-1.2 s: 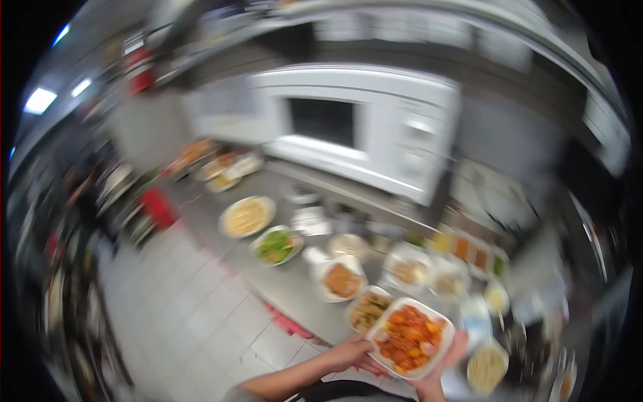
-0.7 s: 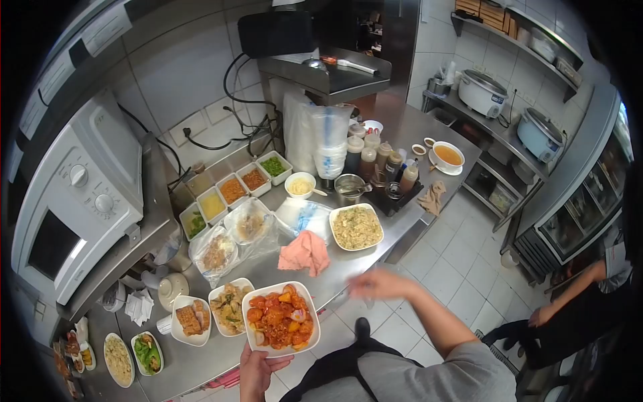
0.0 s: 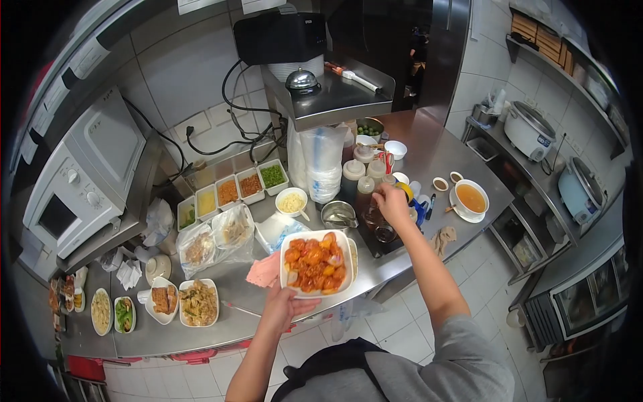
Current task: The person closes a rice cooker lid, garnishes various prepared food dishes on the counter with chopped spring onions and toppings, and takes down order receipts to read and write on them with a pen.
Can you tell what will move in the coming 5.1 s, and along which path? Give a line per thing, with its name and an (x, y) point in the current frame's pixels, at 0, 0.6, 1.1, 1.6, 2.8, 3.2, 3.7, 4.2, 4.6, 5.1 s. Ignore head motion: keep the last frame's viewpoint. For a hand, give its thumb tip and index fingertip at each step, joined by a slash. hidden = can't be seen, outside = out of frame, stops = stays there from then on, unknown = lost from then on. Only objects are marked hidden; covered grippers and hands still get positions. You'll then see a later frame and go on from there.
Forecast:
white dish of orange sweet-and-sour food: (315, 264) (343, 232) (318, 245) (243, 306) (225, 331) (242, 324) (361, 270) (476, 170) (463, 145) (452, 142)
white dish of fried rice: (353, 259) (353, 259) (353, 259) (353, 259) (353, 259) (333, 264) (435, 303) (507, 247) (514, 207) (483, 167)
small metal spoon: hidden (359, 201) (384, 202) hidden hidden hidden hidden hidden hidden hidden
left hand: (295, 293)/(296, 274) (325, 255)/(323, 239) (300, 274)/(300, 255) (229, 340)/(230, 319) (210, 357)/(213, 338) (224, 351)/(228, 334) (338, 306)/(335, 287) (468, 185)/(467, 183) (460, 154)/(460, 153) (453, 146)/(449, 153)
right hand: (375, 198)/(380, 196) (385, 191)/(385, 189) (394, 192)/(395, 188) (382, 232)/(385, 236) (355, 291)/(354, 284) (350, 283)/(351, 268) (459, 316)/(451, 303) (519, 264)/(514, 254) (524, 222)/(520, 215) (494, 173)/(490, 171)

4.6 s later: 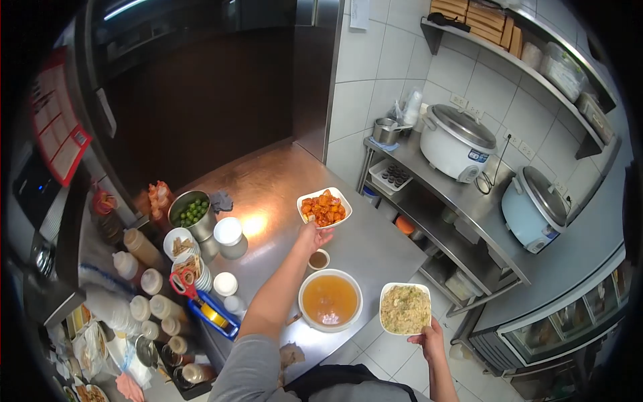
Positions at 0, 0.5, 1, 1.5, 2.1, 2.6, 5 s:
white dish of orange sweet-and-sour food: (325, 208) (318, 196) stops
white dish of fried rice: (405, 309) (367, 228) (350, 221) stops
left hand: (317, 225)/(321, 221) (318, 204)/(317, 211) (313, 317)/(315, 303) outside unknown
right hand: (423, 329)/(420, 314) (387, 234)/(381, 229) (381, 226)/(378, 222) outside/(202, 384) unknown

